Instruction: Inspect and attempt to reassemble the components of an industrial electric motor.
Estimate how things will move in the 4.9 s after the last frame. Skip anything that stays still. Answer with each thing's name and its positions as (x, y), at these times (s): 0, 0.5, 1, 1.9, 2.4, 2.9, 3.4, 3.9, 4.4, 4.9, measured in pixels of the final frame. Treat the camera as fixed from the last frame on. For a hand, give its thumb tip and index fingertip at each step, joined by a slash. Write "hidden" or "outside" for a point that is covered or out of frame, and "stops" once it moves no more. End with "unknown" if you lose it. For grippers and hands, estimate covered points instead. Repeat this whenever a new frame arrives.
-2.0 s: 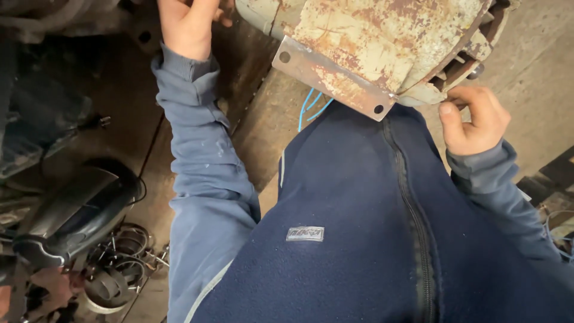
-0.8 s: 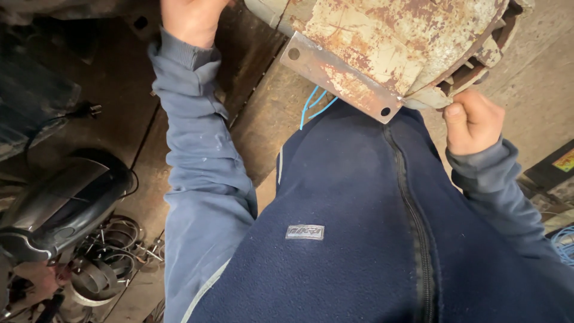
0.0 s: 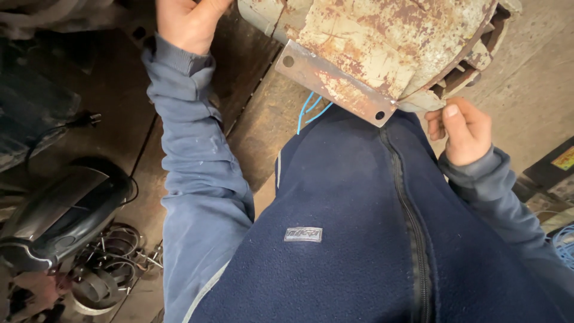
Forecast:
rusty beige electric motor: (386, 30) (370, 31) (371, 29) (370, 30) (367, 11) outside outside (357, 12) (366, 29) (386, 35)
left hand: outside/(226, 2) outside outside outside outside outside outside outside (221, 11)/outside outside
right hand: (451, 106)/(434, 118) (455, 110)/(442, 117) (454, 104)/(434, 129) (445, 138)/(450, 111) (442, 141)/(448, 113) (435, 135)/(444, 106) (435, 136)/(445, 107) (431, 136)/(440, 108) (433, 133)/(435, 117) (450, 115)/(451, 122)

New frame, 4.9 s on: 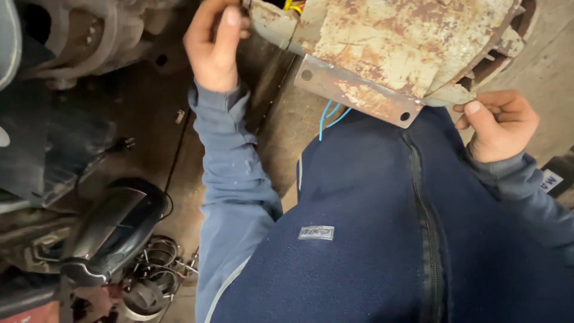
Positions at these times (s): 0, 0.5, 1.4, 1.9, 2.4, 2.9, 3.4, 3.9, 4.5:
rusty beige electric motor: (396, 32) (399, 35) (369, 19) (347, 12) (349, 13) (344, 14) (363, 13) (367, 14) (373, 13)
left hand: (234, 12)/outside (242, 10)/outside (229, 7)/outside (210, 16)/outside (219, 15)/outside (223, 18)/outside (220, 19)/(220, 3) (220, 15)/(217, 0) (214, 16)/outside
right hand: (474, 105)/(476, 111) (476, 106)/(476, 113) (459, 107)/(460, 107) (501, 87)/(501, 85) unknown

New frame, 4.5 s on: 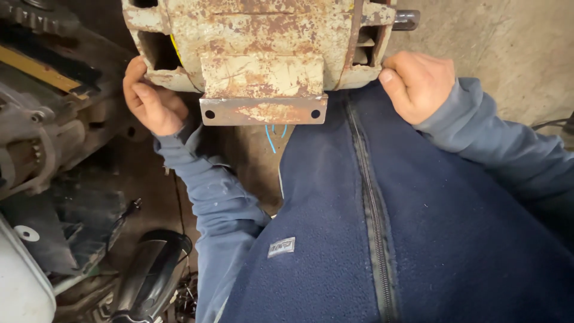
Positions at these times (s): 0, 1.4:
rusty beige electric motor: (260, 29) (288, 39)
left hand: (138, 85)/(142, 65) (158, 76)/(163, 63)
right hand: (383, 73)/(390, 71) (399, 64)/(401, 76)

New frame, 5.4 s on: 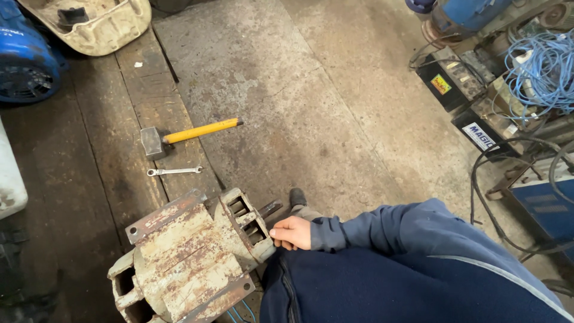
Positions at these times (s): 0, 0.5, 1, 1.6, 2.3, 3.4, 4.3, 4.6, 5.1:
rusty beige electric motor: (190, 258) (190, 261) (187, 266) (184, 272) (177, 278) (171, 260) (173, 263) (174, 264) (180, 261)
silver combination wrench: (175, 171) (175, 171) (175, 171) (175, 171) (175, 171) (184, 169) (232, 145) (236, 154) (233, 167)
right hand: (271, 232)/(278, 246) (272, 232)/(278, 244) (272, 228)/(275, 225) (274, 223)/(264, 204) (232, 192)/(224, 189) (169, 176)/(173, 167) (233, 151)/(227, 141) (233, 160)/(231, 153) (233, 178)/(229, 168)

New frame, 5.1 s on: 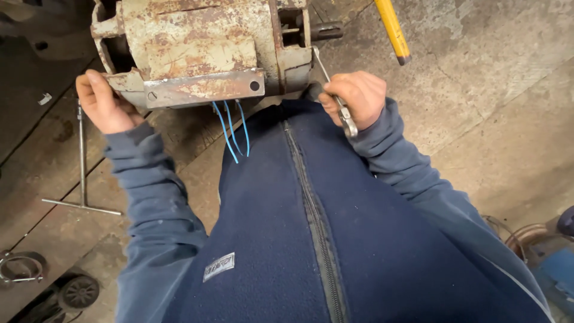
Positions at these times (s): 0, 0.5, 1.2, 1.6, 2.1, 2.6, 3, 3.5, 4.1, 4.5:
rusty beige electric motor: (202, 36) (207, 37) (203, 44) (204, 36) (209, 41) (206, 46) stops
silver combination wrench: (334, 92) (341, 89) (351, 84) (352, 64) (373, 22) (347, 87) (360, 83) (333, 31) (348, 21) (349, 21)
left hand: (92, 73)/(104, 83) (96, 83)/(114, 88) (93, 81)/(113, 81) (96, 80)/(112, 80) (97, 83)/(115, 84) (96, 86)/(116, 90) (97, 85)/(115, 82) (94, 91)/(110, 81) stops
right hand: (319, 93)/(331, 85) outside/(324, 16) (332, 85)/(342, 73) (327, 53)/(336, 48) (375, 3)/(367, 15) (319, 88)/(334, 73) (345, 66)/(347, 68) (324, 33)/(324, 15) (334, 17)/(338, 19) (336, 20)/(337, 26)

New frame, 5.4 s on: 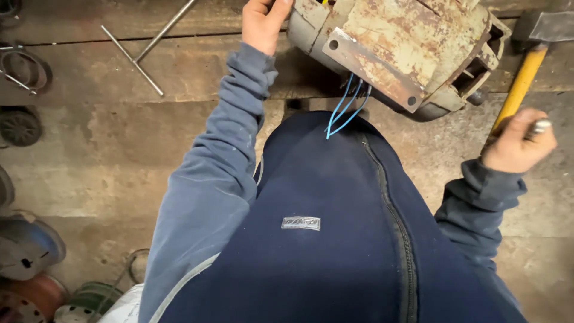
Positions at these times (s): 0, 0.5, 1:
rusty beige electric motor: (399, 38) (397, 36) (409, 27)
silver combination wrench: (536, 128) (469, 125) (457, 120)
right hand: (532, 115)/(516, 124) (457, 112)/(465, 113) (445, 107)/(471, 103)

